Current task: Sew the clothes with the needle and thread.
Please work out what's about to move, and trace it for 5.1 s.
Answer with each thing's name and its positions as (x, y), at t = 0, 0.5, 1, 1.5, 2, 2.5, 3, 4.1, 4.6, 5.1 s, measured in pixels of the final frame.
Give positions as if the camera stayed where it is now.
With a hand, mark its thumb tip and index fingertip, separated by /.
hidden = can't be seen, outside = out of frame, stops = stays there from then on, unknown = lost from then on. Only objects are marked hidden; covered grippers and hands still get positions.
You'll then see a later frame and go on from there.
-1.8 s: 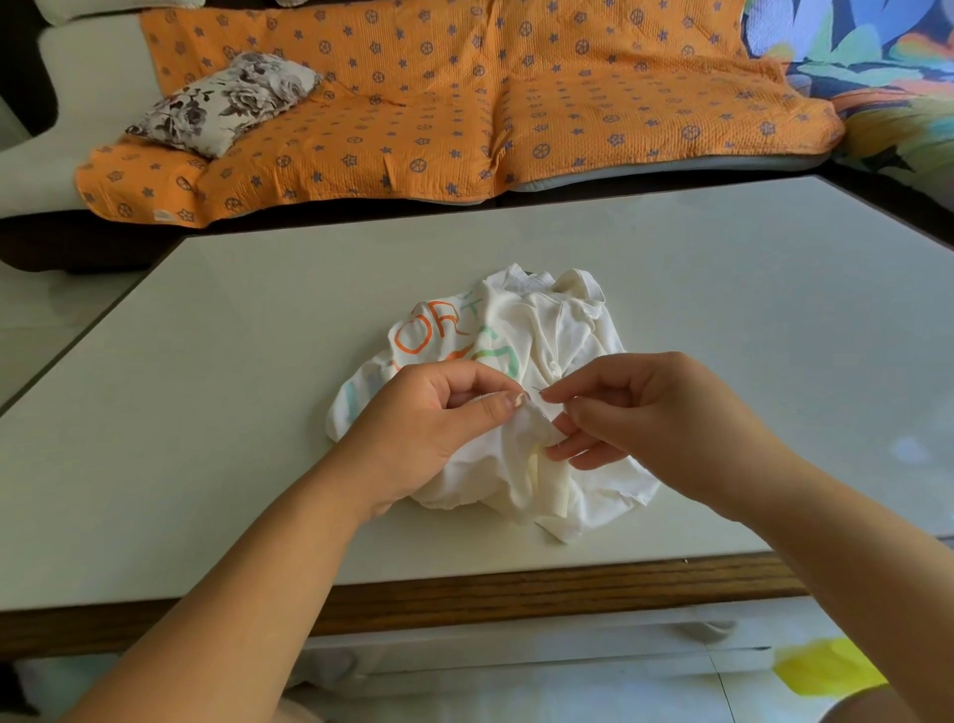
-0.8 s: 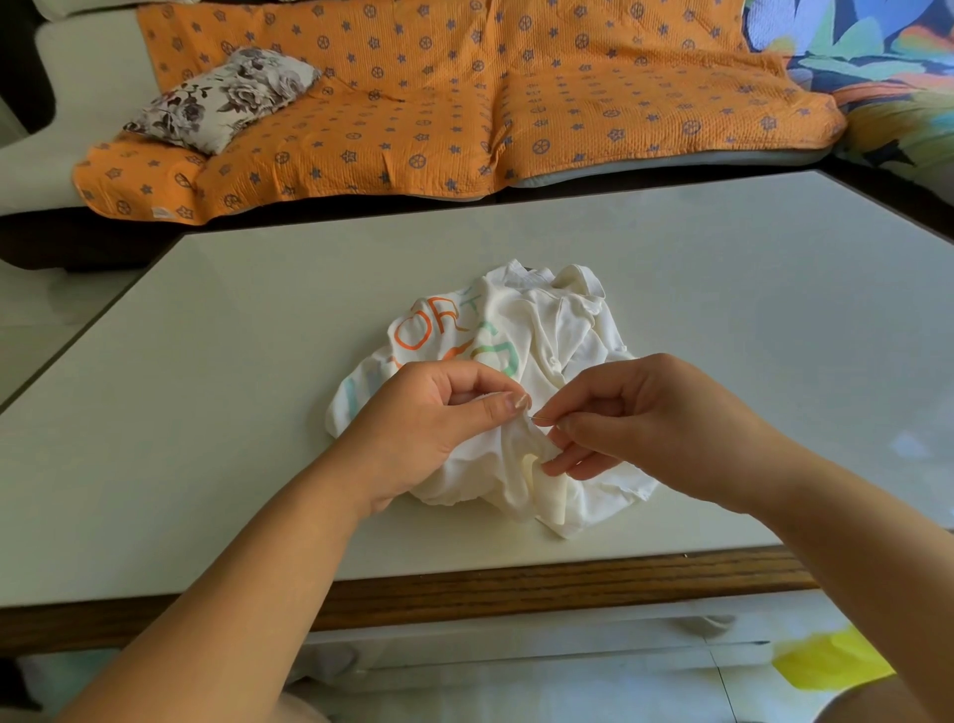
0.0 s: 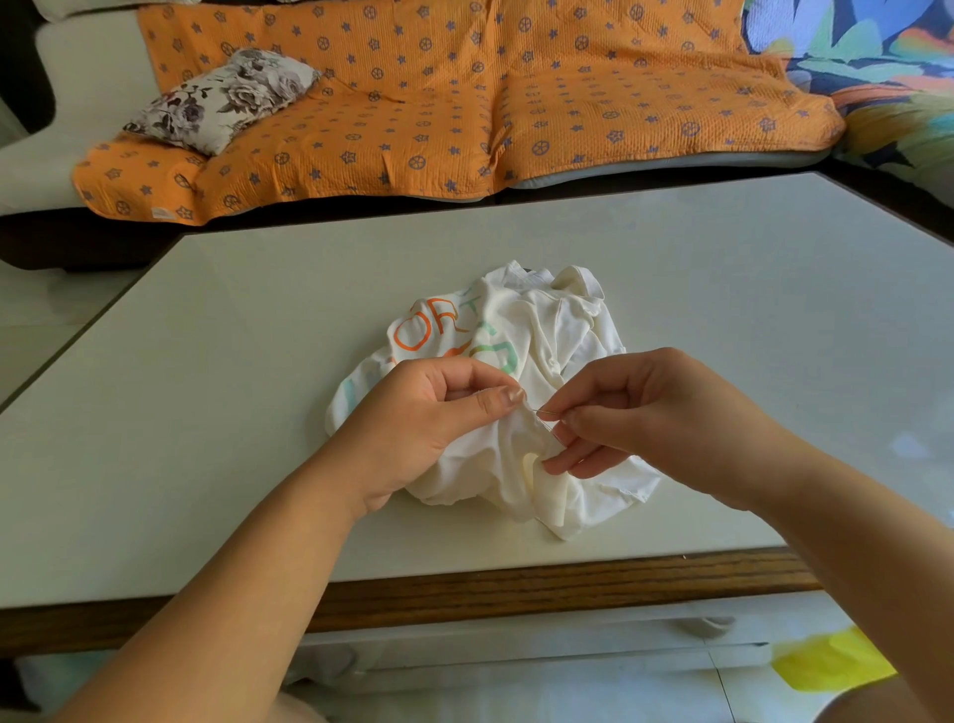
sewing needle with white thread: (537, 414) (532, 408) (540, 398) (554, 346) (651, 265) (569, 390) (594, 338) (599, 350) (534, 397) (550, 391)
left hand: (518, 394)/(530, 397) (523, 401)/(533, 398) (536, 408)/(542, 408) (548, 407)/(551, 409) (548, 436)/(560, 432) (536, 429)/(549, 427) (536, 427)/(545, 425) (534, 427)/(544, 425) (532, 408)/(540, 408) (526, 400)/(529, 397)
right hand: (574, 424)/(546, 428) (550, 417)/(535, 425) (554, 411)/(533, 402) (570, 346)/(563, 357) (649, 270)/(643, 275) (584, 382)/(536, 401) (615, 334)/(591, 351) (619, 345)/(608, 357) (527, 419)/(538, 419) (544, 401)/(550, 411)

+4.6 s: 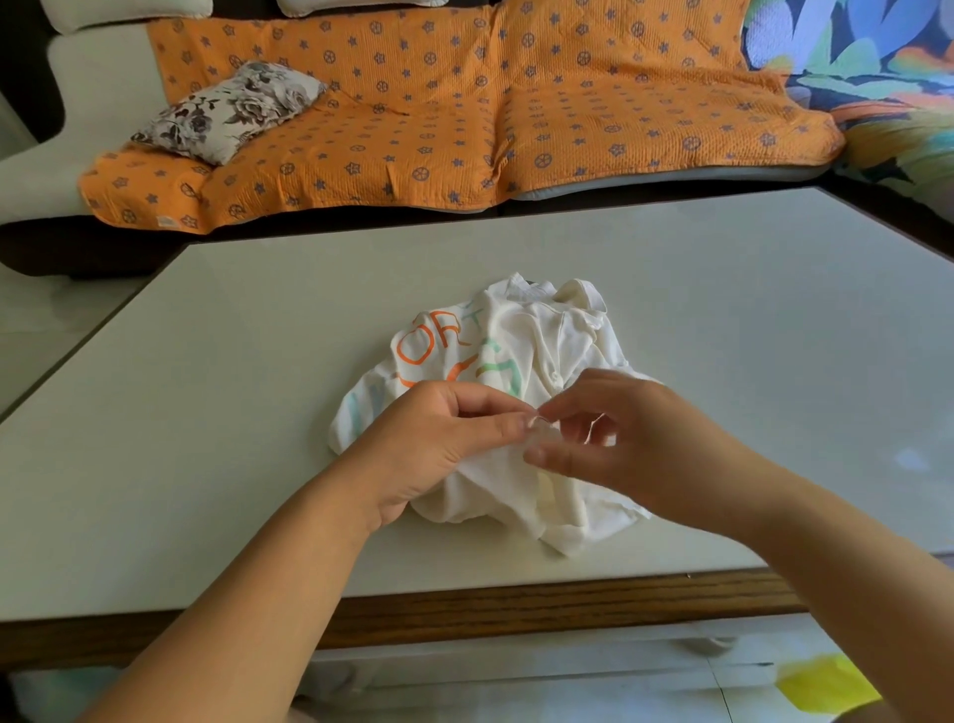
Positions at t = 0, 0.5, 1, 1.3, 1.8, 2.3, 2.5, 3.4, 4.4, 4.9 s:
sewing needle with white thread: (538, 414) (554, 408) (549, 413) (538, 424) (537, 422) (541, 414) (545, 408) (640, 304) (662, 343) (547, 398)
left hand: (537, 426)/(544, 425) (531, 417)/(534, 414) (527, 411)/(532, 408) (524, 406)/(531, 406) (525, 409)/(530, 409) (538, 410)/(542, 405) (538, 411)/(555, 402) (558, 449)/(572, 441) (485, 420)/(487, 396) (530, 416)/(542, 413)
right hand: (532, 437)/(542, 436) (548, 418)/(554, 428) (569, 427)/(553, 423) (568, 434)/(541, 435) (569, 434)/(539, 434) (554, 420)/(552, 434) (549, 411)/(550, 411) (623, 313)/(620, 313) (683, 347)/(667, 355) (550, 399)/(547, 417)

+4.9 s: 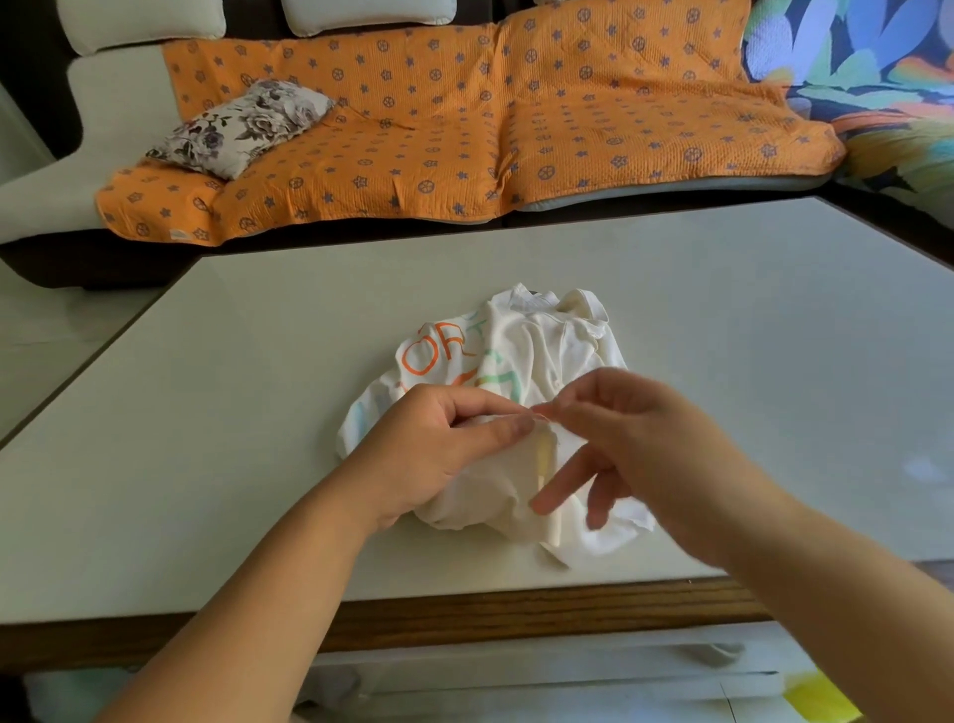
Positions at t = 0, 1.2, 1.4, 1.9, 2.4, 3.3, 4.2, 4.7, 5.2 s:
sewing needle with white thread: (549, 405) (547, 421) (548, 420) (546, 420) (532, 418) (545, 403) (704, 288) (728, 317) (541, 409)
left hand: (532, 423)/(543, 421) (530, 410)/(531, 410) (532, 408)/(531, 409) (519, 410)/(527, 409) (525, 416)/(535, 413) (548, 419)/(553, 419) (517, 440)/(531, 438) (494, 453)/(500, 445) (525, 416)/(537, 416)
right hand: (551, 407)/(548, 424) (574, 430)/(554, 434) (572, 429)/(552, 431) (567, 429)/(549, 431) (552, 433)/(537, 438) (555, 398)/(550, 412) (699, 295)/(693, 300) (734, 328)/(719, 331) (551, 414)/(543, 432)

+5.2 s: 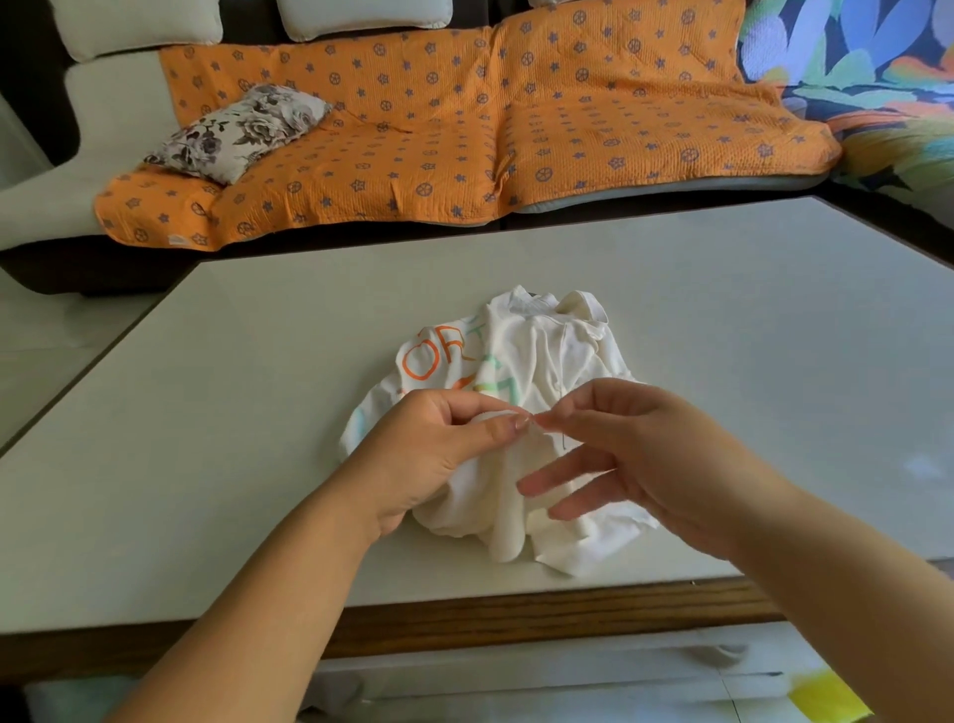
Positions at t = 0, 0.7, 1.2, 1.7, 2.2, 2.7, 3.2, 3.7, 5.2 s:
white printed T-shirt: (507, 428) (507, 431) (506, 430) (505, 431) (509, 429) (512, 427) (547, 446) (545, 474) (525, 425)
sewing needle with white thread: (543, 411) (570, 380) (525, 433) (525, 434) (532, 426) (538, 416) (633, 317) (680, 344) (576, 397)
left hand: (526, 419)/(538, 419) (513, 420)/(523, 419) (511, 418)/(521, 417) (514, 420)/(522, 420) (526, 421)/(531, 417) (541, 435)/(560, 430) (578, 442)/(593, 437) (527, 463)/(551, 466) (558, 413)/(562, 412)
right hand: (553, 417)/(544, 435) (573, 401)/(566, 415) (545, 439)/(530, 455) (547, 444)/(530, 456) (544, 425)/(543, 450) (549, 415)/(544, 421) (629, 330)/(623, 331) (691, 357)/(680, 362) (584, 401)/(581, 407)

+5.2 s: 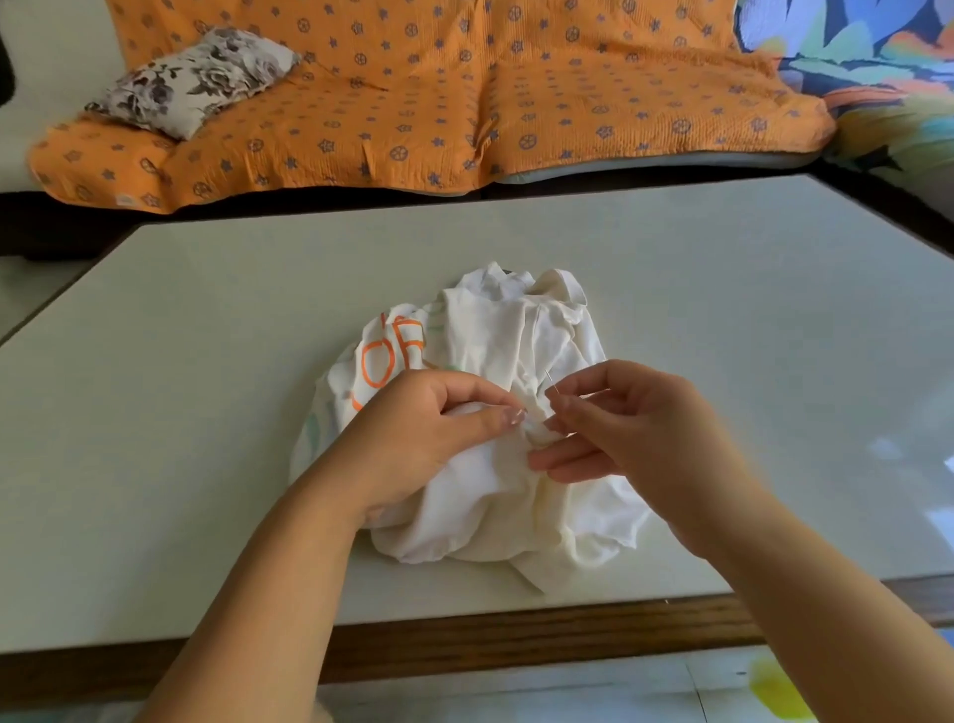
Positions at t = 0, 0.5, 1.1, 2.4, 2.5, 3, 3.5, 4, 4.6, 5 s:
white printed T-shirt: (484, 425) (478, 426) (477, 429) (480, 420) (482, 421) (478, 425) (479, 429) (488, 449) (484, 449) (475, 442)
sewing needle with white thread: (544, 394) (522, 423) (525, 435) (514, 397) (512, 395) (553, 346) (680, 290) (669, 344) (604, 370) (511, 413)
left hand: (523, 412)/(527, 410) (501, 406)/(512, 404) (510, 414)/(518, 413) (523, 405)/(527, 405) (521, 402)/(529, 406) (518, 425)/(524, 420) (521, 470)/(519, 457) (432, 487)/(439, 448) (465, 452)/(475, 436) (476, 459)/(490, 446)
right hand: (553, 399)/(549, 405) (546, 434)/(523, 431) (548, 446)/(528, 446) (523, 408)/(517, 407) (525, 405)/(513, 405) (558, 352)/(552, 368) (656, 306)/(657, 303) (679, 351)/(664, 355) (619, 383)/(607, 390) (524, 423)/(514, 423)

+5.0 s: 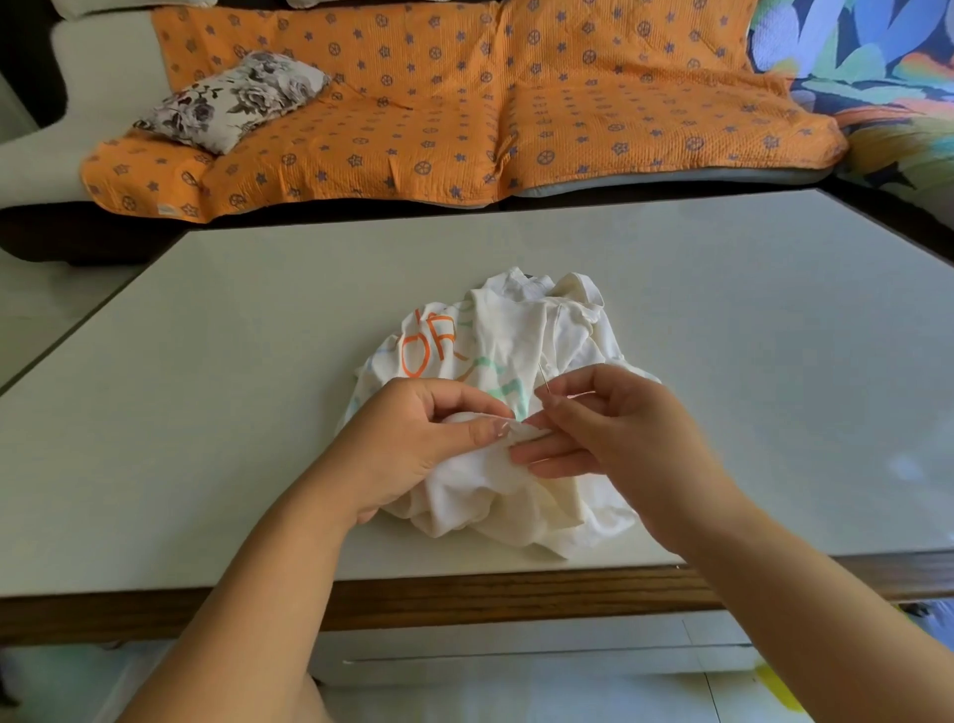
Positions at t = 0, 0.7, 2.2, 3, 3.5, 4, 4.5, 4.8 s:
sewing needle with white thread: (538, 391) (517, 429) (518, 425) (519, 403) (640, 325) (659, 314) (666, 333) (673, 336)
left hand: (509, 427)/(519, 418) (501, 416)/(506, 417) (513, 422)/(518, 417) (527, 412)/(527, 407) (516, 404)/(521, 405) (507, 405)/(510, 404) (507, 408)/(507, 404) (507, 406)/(501, 401)
right hand: (550, 399)/(540, 399) (546, 439)/(517, 435) (532, 436)/(517, 435) (532, 422)/(514, 400) (637, 332)/(635, 334) (661, 317)/(657, 320) (677, 335)/(663, 338) (686, 338)/(673, 343)

